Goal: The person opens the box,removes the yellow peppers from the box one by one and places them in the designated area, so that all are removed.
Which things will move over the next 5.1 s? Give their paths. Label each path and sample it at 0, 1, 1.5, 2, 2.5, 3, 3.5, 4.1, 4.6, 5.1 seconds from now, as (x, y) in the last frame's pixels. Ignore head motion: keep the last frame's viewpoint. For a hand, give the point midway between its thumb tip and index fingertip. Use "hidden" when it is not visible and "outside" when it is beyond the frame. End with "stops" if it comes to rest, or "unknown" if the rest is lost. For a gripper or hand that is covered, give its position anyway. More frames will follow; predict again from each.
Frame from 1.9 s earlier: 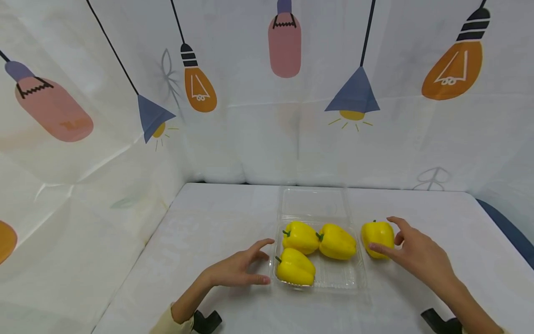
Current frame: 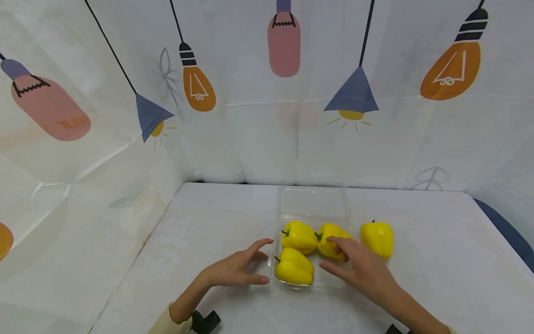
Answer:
right hand: (326, 258) (308, 265) (301, 267) (299, 269) (297, 269) (296, 270) (294, 270) stops

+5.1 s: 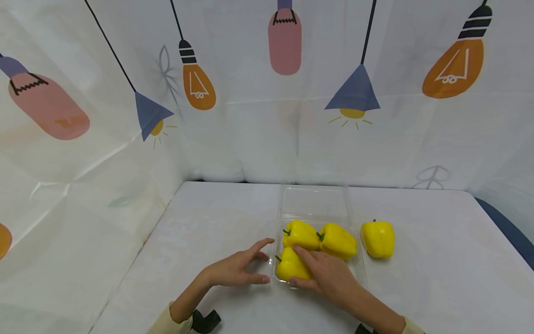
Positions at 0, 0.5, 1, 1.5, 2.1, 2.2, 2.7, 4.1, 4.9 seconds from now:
yellow bell pepper: (295, 264) (295, 264) (296, 263) (298, 262) (301, 262) (302, 262) (308, 263) (341, 245) (374, 229)
right hand: (292, 269) (293, 267) (294, 265) (296, 261) (299, 262) (300, 263) (306, 265) (343, 249) (380, 231)

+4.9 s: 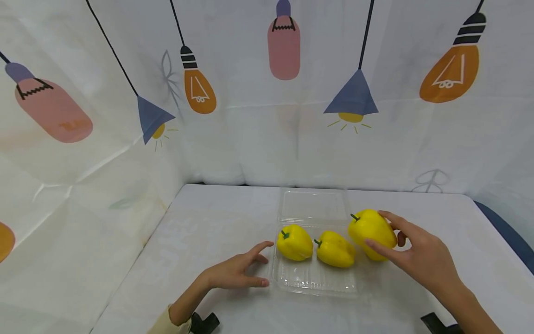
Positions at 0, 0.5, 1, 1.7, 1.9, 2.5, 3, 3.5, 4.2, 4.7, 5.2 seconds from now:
yellow bell pepper: (372, 232) (388, 229) (399, 226) (411, 225) (414, 226) (412, 230) (412, 235) stops
right hand: (378, 234) (395, 231) (409, 226) (422, 223) (425, 224) (425, 229) (424, 233) (424, 235) (428, 236) (426, 231) (405, 230)

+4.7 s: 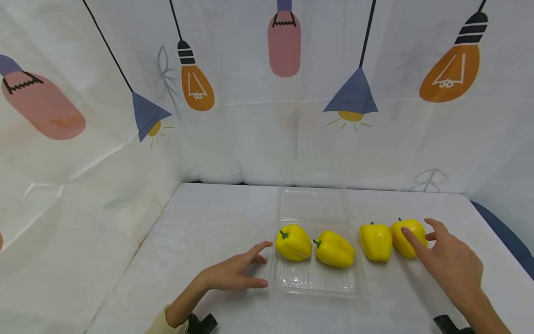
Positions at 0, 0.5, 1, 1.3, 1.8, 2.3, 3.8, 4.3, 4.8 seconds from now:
right hand: (425, 231) (405, 230) (390, 232) (378, 234) (363, 236) (352, 241) (334, 252) stops

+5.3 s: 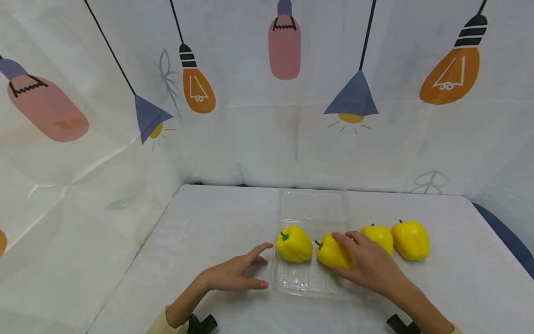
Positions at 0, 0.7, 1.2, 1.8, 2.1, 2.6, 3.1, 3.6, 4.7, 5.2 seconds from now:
yellow bell pepper: (336, 251) (339, 248) (347, 244) (360, 242) (366, 243) (374, 247) (385, 254) (390, 259) (394, 276) (393, 280)
right hand: (335, 256) (340, 251) (350, 247) (365, 245) (370, 245) (379, 250) (389, 254) (397, 261) (403, 275) (401, 276)

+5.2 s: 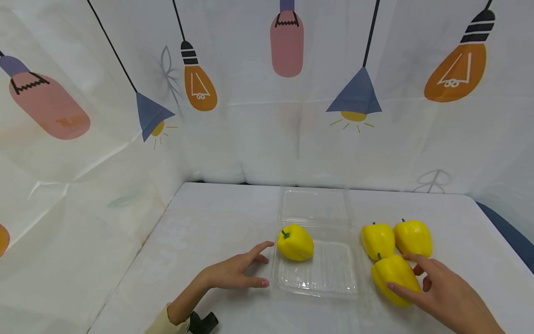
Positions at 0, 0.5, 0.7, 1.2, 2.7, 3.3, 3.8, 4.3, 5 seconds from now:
yellow bell pepper: (395, 279) (393, 279) (391, 277) (388, 278) (384, 282) stops
right hand: (404, 276) (401, 275) (399, 274) (394, 275) (397, 269) (391, 256) (377, 253) (357, 248) (339, 243)

